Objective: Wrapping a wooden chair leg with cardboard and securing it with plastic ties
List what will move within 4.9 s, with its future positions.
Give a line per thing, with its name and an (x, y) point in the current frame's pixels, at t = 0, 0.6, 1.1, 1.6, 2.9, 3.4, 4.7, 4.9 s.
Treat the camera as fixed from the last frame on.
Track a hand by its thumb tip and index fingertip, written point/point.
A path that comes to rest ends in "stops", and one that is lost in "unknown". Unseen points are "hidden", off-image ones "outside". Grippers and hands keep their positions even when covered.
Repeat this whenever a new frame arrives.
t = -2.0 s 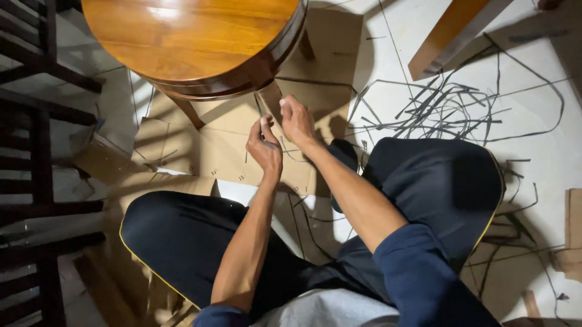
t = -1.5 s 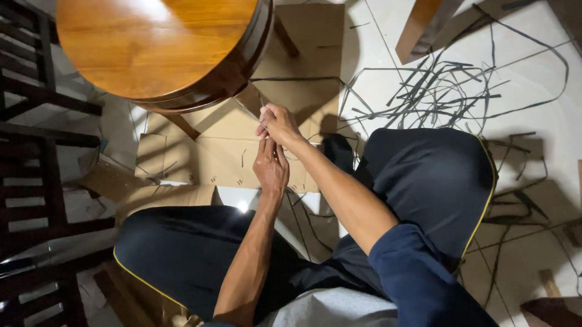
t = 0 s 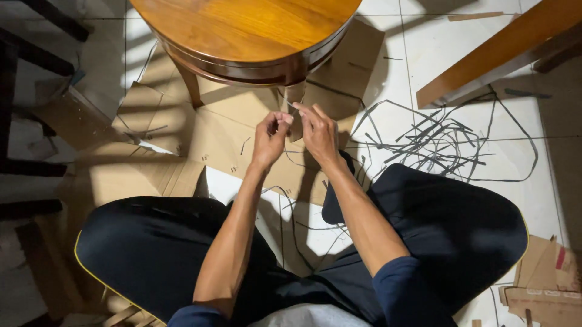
left hand: (289, 121)/(291, 119) (287, 109)/(290, 107) (291, 118)/(290, 116) (280, 116)/(280, 126) (273, 102)/(274, 105) (290, 110)/(288, 96) (282, 106)/(278, 105) (284, 103)/(278, 102)
right hand: (303, 114)/(293, 107) (297, 112)/(295, 116) (298, 117)/(296, 119) (297, 113)/(297, 115) (320, 99)/(317, 104) (301, 104)/(297, 108) (301, 104)/(300, 103) (303, 103)/(297, 101)

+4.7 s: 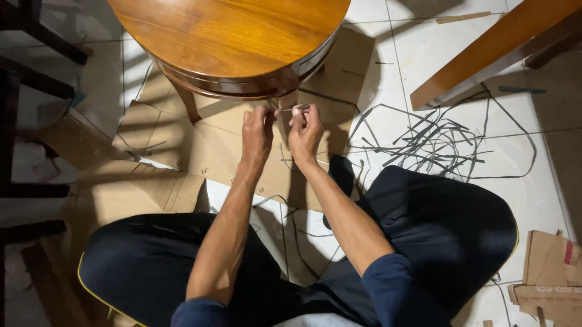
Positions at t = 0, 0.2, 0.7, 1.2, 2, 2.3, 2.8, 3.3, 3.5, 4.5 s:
dark grey plastic tie: (288, 109) (284, 109) (280, 111) (281, 110) (285, 111) (283, 111) (284, 116) (278, 115) (276, 114) (281, 112)
left hand: (278, 114)/(275, 113) (279, 111)/(274, 111) (275, 115)/(271, 115) (282, 113)/(273, 102) (282, 119)/(283, 112) stops
right hand: (297, 112)/(295, 111) (298, 111)/(293, 109) (287, 111)/(283, 107) (290, 118)/(282, 112) (293, 109)/(294, 105) (289, 111)/(290, 108) (287, 119)/(285, 111) stops

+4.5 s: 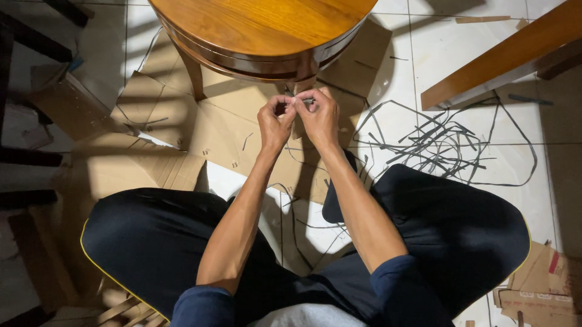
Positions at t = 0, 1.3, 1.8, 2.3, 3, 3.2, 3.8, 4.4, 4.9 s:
left hand: (295, 105)/(292, 103) outside unknown
right hand: (296, 102)/(297, 100) (328, 161)/(343, 155) (329, 163)/(344, 156) (331, 164)/(343, 157) (359, 175)/(361, 174) (360, 178)/(363, 177) (368, 157)/(366, 154) (333, 159)/(332, 150) (339, 109)/(340, 105)

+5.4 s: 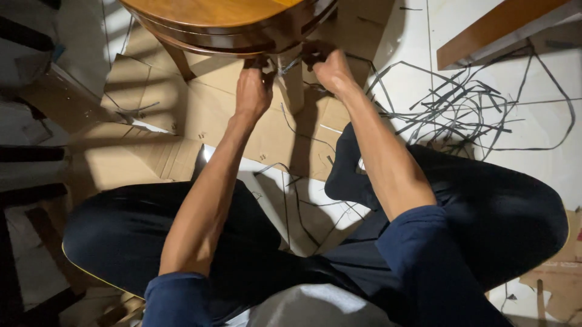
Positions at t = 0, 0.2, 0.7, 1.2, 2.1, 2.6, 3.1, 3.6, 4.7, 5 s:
thin grey plastic tie: (296, 133) (296, 133) (296, 133) (308, 136) (303, 104) (320, 118) (319, 115) (299, 90) (278, 83) (277, 80)
short black plastic tie: (311, 84) (318, 92) (329, 92) (328, 114) hidden hidden hidden hidden hidden hidden
left hand: (267, 79)/(267, 61) (262, 79)/(263, 73) (276, 106)/(278, 90) (307, 148)/(297, 127) (286, 112)/(285, 102) (258, 69)/(258, 55) (275, 79)/(280, 69) (277, 81)/(278, 78) stops
right hand: (314, 63)/(305, 55) (312, 62)/(316, 66) (347, 74)/(350, 67) (352, 119)/(355, 109) (325, 114)/(320, 111) (330, 61)/(330, 57) (321, 60)/(317, 57) (319, 63)/(320, 64) (297, 82)/(293, 78) (295, 78)/(290, 77)

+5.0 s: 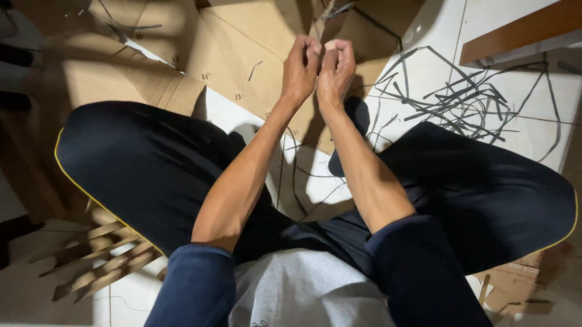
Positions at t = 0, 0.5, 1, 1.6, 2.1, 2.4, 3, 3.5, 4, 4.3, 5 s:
thin grey plastic tie: (322, 46) (312, 50) (319, 50) (322, 51) (327, 50) (329, 59) (324, 50) (322, 46) (323, 43) (322, 42) (318, 39)
left hand: (314, 49)/(316, 49) (304, 51)/(307, 49) (317, 65)/(315, 57) (322, 45)/(328, 56) (332, 44)/(336, 46) (324, 54)/(329, 50) (318, 50)/(324, 49) (303, 32)/(320, 38) (318, 42)/(321, 42) (319, 48)/(321, 38) (310, 42)/(313, 41)
right hand: (332, 50)/(327, 48) (322, 59)/(318, 55) (324, 46)/(320, 45) (328, 53)/(332, 49) (329, 61)/(330, 58) (329, 67)/(333, 65) (331, 48)/(327, 40) (331, 45)/(328, 43) (329, 45)/(327, 40) (327, 49)/(321, 45) (327, 43)/(325, 40)

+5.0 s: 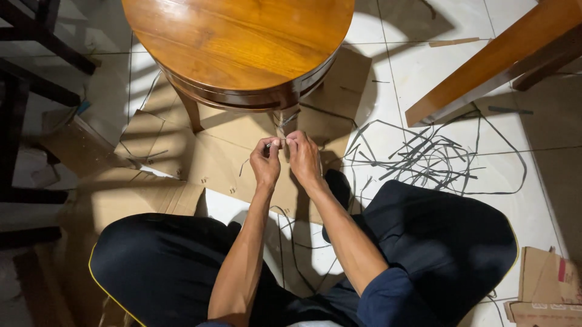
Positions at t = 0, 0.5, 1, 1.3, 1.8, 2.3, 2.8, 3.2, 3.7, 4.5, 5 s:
left hand: (277, 142)/(279, 140) (265, 135)/(267, 135) (268, 132)/(268, 131) (284, 138)/(281, 139) (283, 138)/(284, 137) (283, 140)/(284, 137) (284, 142)/(283, 139) stops

